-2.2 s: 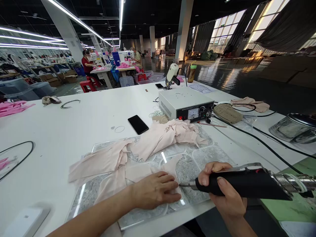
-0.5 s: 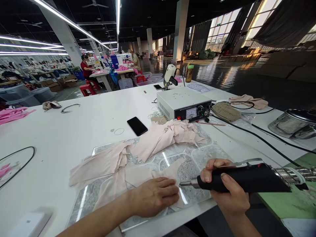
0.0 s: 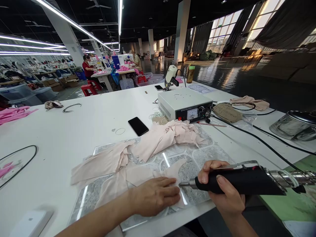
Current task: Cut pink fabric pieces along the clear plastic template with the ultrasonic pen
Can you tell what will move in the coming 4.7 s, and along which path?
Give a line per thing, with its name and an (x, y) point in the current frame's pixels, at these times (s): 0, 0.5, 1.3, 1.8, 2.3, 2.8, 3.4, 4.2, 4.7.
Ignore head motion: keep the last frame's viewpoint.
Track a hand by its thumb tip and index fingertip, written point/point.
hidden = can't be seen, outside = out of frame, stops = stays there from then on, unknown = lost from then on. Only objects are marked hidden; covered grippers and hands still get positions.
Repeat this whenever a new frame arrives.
black ultrasonic pen with metal tip: (237, 180) (240, 178) (231, 159) (232, 159) (230, 158) (234, 161) (228, 159) stops
pale pink fabric piece: (147, 174) (146, 175) (152, 185) (152, 184) (153, 184) (154, 185) stops
left hand: (174, 201)/(179, 198) (174, 202)/(180, 199) (173, 184)/(180, 171) (174, 185)/(177, 176) (175, 184)/(173, 179) (175, 186)/(172, 181) stops
right hand: (220, 174)/(215, 169) (221, 170)/(216, 167) (212, 153)/(211, 151) (212, 152)/(211, 149) (211, 151)/(210, 149) (216, 156)/(213, 152) (211, 153)/(209, 150) (208, 155)/(206, 154) (208, 155)/(206, 153)

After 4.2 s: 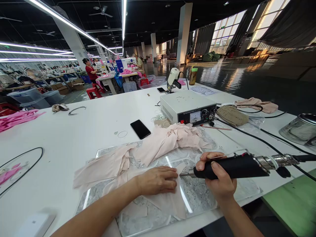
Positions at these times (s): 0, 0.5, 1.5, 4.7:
black ultrasonic pen with metal tip: (231, 167) (230, 168) (232, 173) outside
pale pink fabric piece: (156, 193) (156, 194) (156, 195) (89, 231)
left hand: (176, 193)/(173, 188) (176, 193)/(173, 188) (176, 193)/(173, 188) (103, 168)/(109, 167)
right hand: (213, 162)/(210, 160) (212, 162)/(210, 159) (213, 169)/(210, 168) unknown

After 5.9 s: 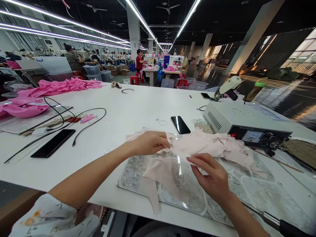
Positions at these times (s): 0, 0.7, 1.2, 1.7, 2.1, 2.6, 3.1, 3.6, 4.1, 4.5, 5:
pale pink fabric piece: (159, 172) (159, 176) (161, 177) (165, 180) (167, 179) (175, 180) (175, 179) (150, 150) (142, 140) hidden hidden
pale pink fabric piece: (179, 155) (168, 173) (174, 173) (175, 179) (175, 179) (179, 179) (182, 177) (157, 149) (147, 141) hidden hidden
pale pink fabric piece: hidden hidden hidden hidden hidden hidden hidden hidden hidden (196, 145) (190, 158)
left hand: (163, 150)/(167, 154) (154, 181)/(152, 177) (162, 172)/(159, 177) (163, 169)/(167, 165) (163, 167)/(163, 169) (167, 169)/(169, 165) (166, 169)/(169, 169) (139, 143)/(145, 144) (162, 148)/(164, 147) (188, 151)/(186, 148) (190, 159)/(190, 164)
right hand: (191, 165)/(185, 163) (182, 194)/(173, 192) (187, 171)/(188, 179) (189, 169)/(187, 166) (191, 171)/(193, 176) (197, 170)/(194, 166) (197, 165)/(199, 171) (174, 138)/(176, 142) (203, 143)/(203, 143) (211, 152)/(210, 150) (197, 161)/(190, 153)

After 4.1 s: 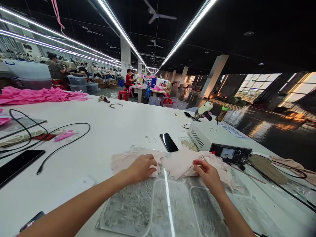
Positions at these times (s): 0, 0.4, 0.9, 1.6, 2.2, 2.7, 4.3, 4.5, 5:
black ultrasonic pen with metal tip: outside outside outside outside outside outside outside (300, 213) (259, 180)
pale pink fabric piece: hidden (186, 164) (182, 179) (165, 202) (161, 206) (167, 200) (170, 198) (170, 199) (172, 202)
left hand: (154, 169)/(156, 168) (179, 171)/(177, 168) (183, 180)/(182, 187) (146, 234)/outside (153, 233)/(158, 223) (164, 222)/(175, 212) (196, 218)/(202, 209) stops
right hand: (192, 161)/(192, 161) (200, 171)/(198, 169) (188, 182)/(182, 173) (186, 199)/(178, 188) (178, 211)/(171, 204) (198, 208)/(191, 198) outside/(309, 231) (288, 205)/(282, 197) (248, 183)/(242, 180)

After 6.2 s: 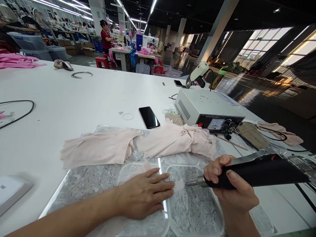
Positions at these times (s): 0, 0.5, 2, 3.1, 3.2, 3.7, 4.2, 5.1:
black ultrasonic pen with metal tip: (252, 172) (253, 172) (246, 176) (247, 179) (246, 179) (266, 181) (269, 183) (265, 174)
pale pink fabric piece: (139, 191) (138, 190) (138, 191) (138, 192) (138, 192) (136, 192) (130, 208) (139, 196)
left hand: (166, 208)/(176, 195) (166, 209)/(177, 195) (166, 209)/(175, 194) (166, 210)/(175, 196) (166, 210)/(176, 196) (165, 211)/(175, 196) (162, 195)/(170, 188) (172, 196)/(183, 194)
right hand: (229, 170)/(222, 164) (226, 170)/(223, 168) (218, 172)/(216, 169) (219, 176)/(217, 174) (219, 177)/(217, 175) (227, 173)/(223, 169) (226, 172)/(224, 168) (226, 165)/(222, 163)

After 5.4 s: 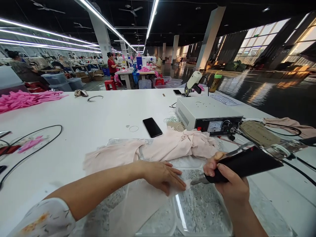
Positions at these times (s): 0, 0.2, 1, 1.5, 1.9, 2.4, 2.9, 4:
black ultrasonic pen with metal tip: (241, 165) (242, 168) (236, 181) (237, 180) (232, 181) (228, 179) (222, 180) (257, 194)
pale pink fabric piece: (145, 199) (143, 203) (142, 205) (142, 205) (142, 205) (142, 204) (141, 204) (155, 207)
left hand: (171, 196)/(187, 193) (171, 197)/(187, 196) (171, 198)/(183, 199) (171, 198)/(182, 200) (171, 199)/(181, 201) (171, 199)/(181, 201) (172, 198)/(179, 198) (166, 213)/(172, 210)
right hand: (217, 163)/(216, 161) (220, 168)/(216, 165) (210, 178)/(210, 176) (207, 177)/(210, 178) (206, 178)/(207, 178) (203, 177)/(205, 178) (199, 179)/(199, 179) (224, 187)/(222, 183)

